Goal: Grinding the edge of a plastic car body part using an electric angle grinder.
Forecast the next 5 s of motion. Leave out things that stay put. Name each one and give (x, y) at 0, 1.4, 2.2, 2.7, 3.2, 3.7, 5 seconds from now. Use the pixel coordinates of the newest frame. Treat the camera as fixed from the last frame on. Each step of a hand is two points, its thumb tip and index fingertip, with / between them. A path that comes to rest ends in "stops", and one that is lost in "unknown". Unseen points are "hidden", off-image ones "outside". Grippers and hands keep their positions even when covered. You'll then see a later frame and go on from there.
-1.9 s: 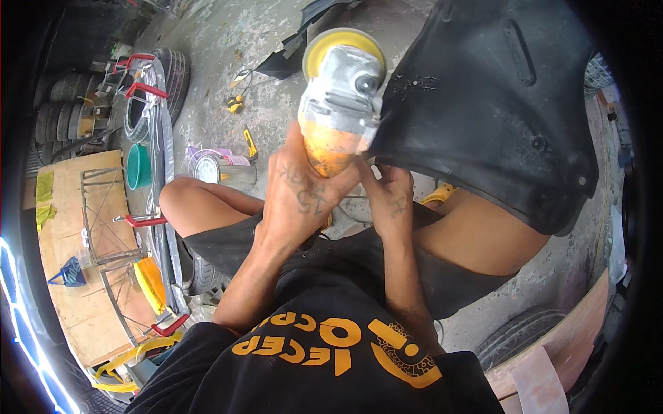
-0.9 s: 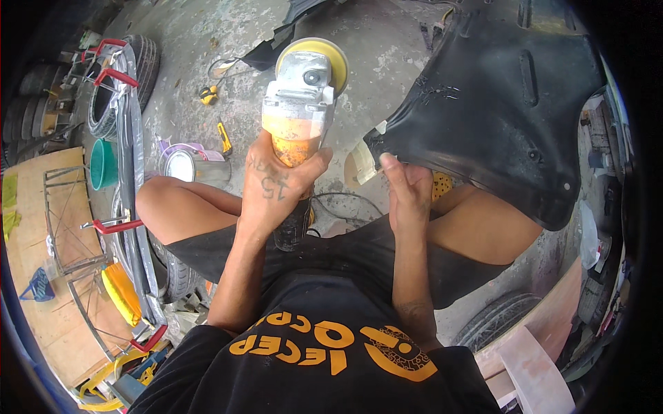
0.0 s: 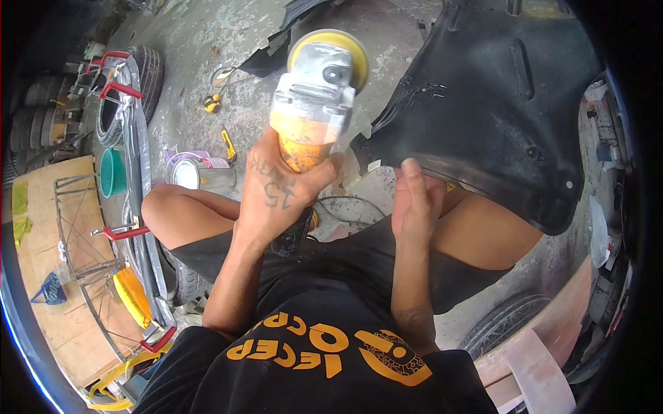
orange and silver angle grinder: (310, 121) (335, 119) (329, 119) (329, 118) (330, 119) (329, 119) (294, 111)
left hand: (335, 161)/(310, 139) (347, 161)/(331, 126) (351, 161)/(333, 132) (349, 162)/(331, 132) (348, 163)/(332, 130) (350, 161)/(330, 132) (327, 152)/(303, 132)
right hand: (400, 165)/(410, 135) (350, 159)/(358, 140) (354, 158)/(353, 142) (353, 161)/(355, 137) (356, 159)/(358, 138) (354, 158)/(357, 144) (350, 176)/(357, 153)

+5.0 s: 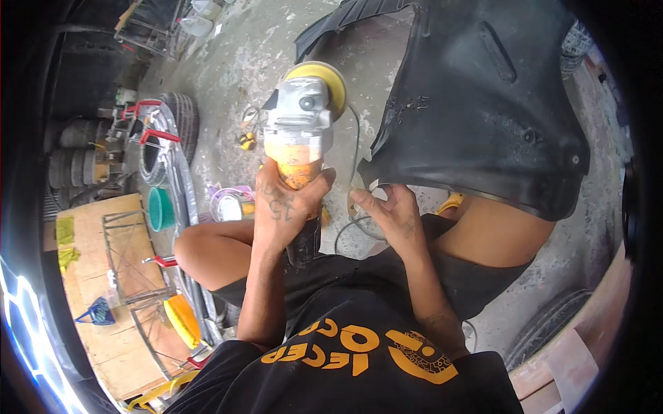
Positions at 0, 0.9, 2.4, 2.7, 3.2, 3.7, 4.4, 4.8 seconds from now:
orange and silver angle grinder: (297, 145) (322, 154) (333, 149) stops
left hand: (329, 175)/(309, 161) (324, 190)/(308, 152) (338, 189)/(324, 154) stops
right hand: (355, 194)/(363, 172) (270, 262)/(268, 224) (270, 257)/(267, 219) (270, 258)/(265, 221) (271, 257)/(268, 220) (271, 257)/(270, 225) (272, 259)/(270, 227) (271, 258)/(272, 220)

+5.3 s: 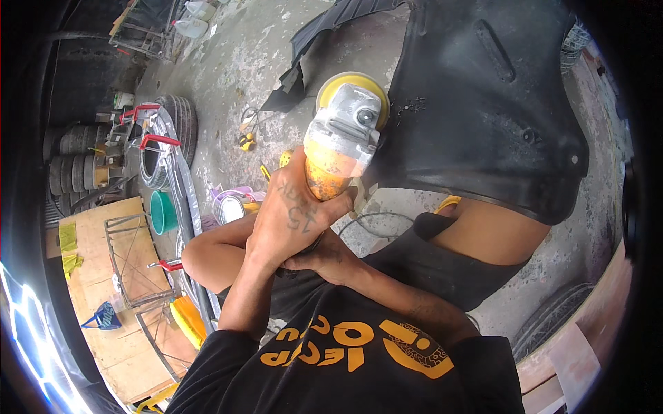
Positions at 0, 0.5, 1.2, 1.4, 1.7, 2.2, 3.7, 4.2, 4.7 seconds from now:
right hand: (284, 266)/(277, 229) (284, 262)/(281, 222) (285, 261)/(280, 224) (283, 265)/(278, 228) (284, 264)/(278, 225) (287, 262)/(283, 217) (286, 261)/(282, 221) stops

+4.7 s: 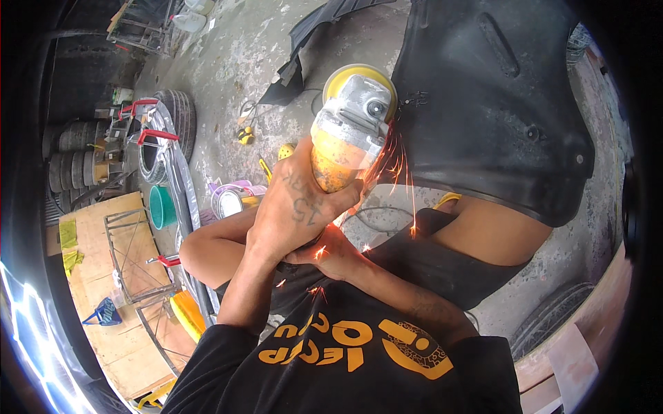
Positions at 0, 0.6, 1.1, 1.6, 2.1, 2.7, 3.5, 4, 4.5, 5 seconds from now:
orange and silver angle grinder: (345, 143) (331, 144) (342, 140) (344, 139) (338, 140) (339, 138) (353, 135) stops
left hand: (355, 185)/(335, 150) (345, 187)/(325, 152) (353, 184)/(333, 150) (359, 182)/(337, 145) (349, 185)/(328, 150) (351, 180)/(332, 147) (363, 174)/(345, 136) stops
right hand: (283, 257)/(278, 220) (281, 264)/(274, 217) (283, 259)/(279, 210) (283, 257)/(278, 216) (284, 262)/(278, 210) (288, 257)/(279, 214) (294, 245)/(294, 197) stops

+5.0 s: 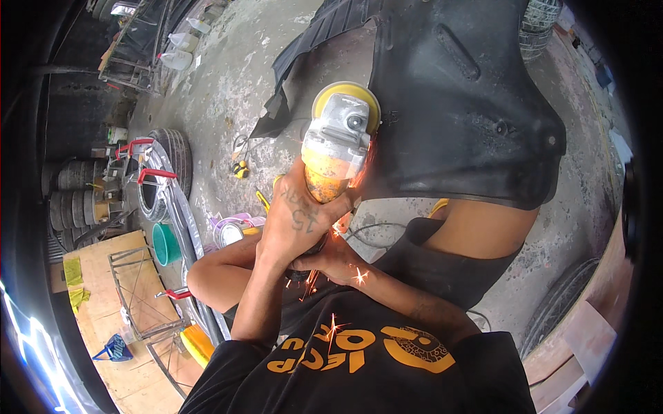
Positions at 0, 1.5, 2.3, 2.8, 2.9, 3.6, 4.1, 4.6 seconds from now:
orange and silver angle grinder: (333, 157) (333, 157) (318, 153) (329, 153) (328, 153) (331, 153) stops
left hand: (350, 195)/(329, 166) (349, 193)/(330, 163) (340, 191)/(316, 170) (339, 191)/(320, 163) (340, 191)/(321, 163) (346, 191)/(327, 164) stops

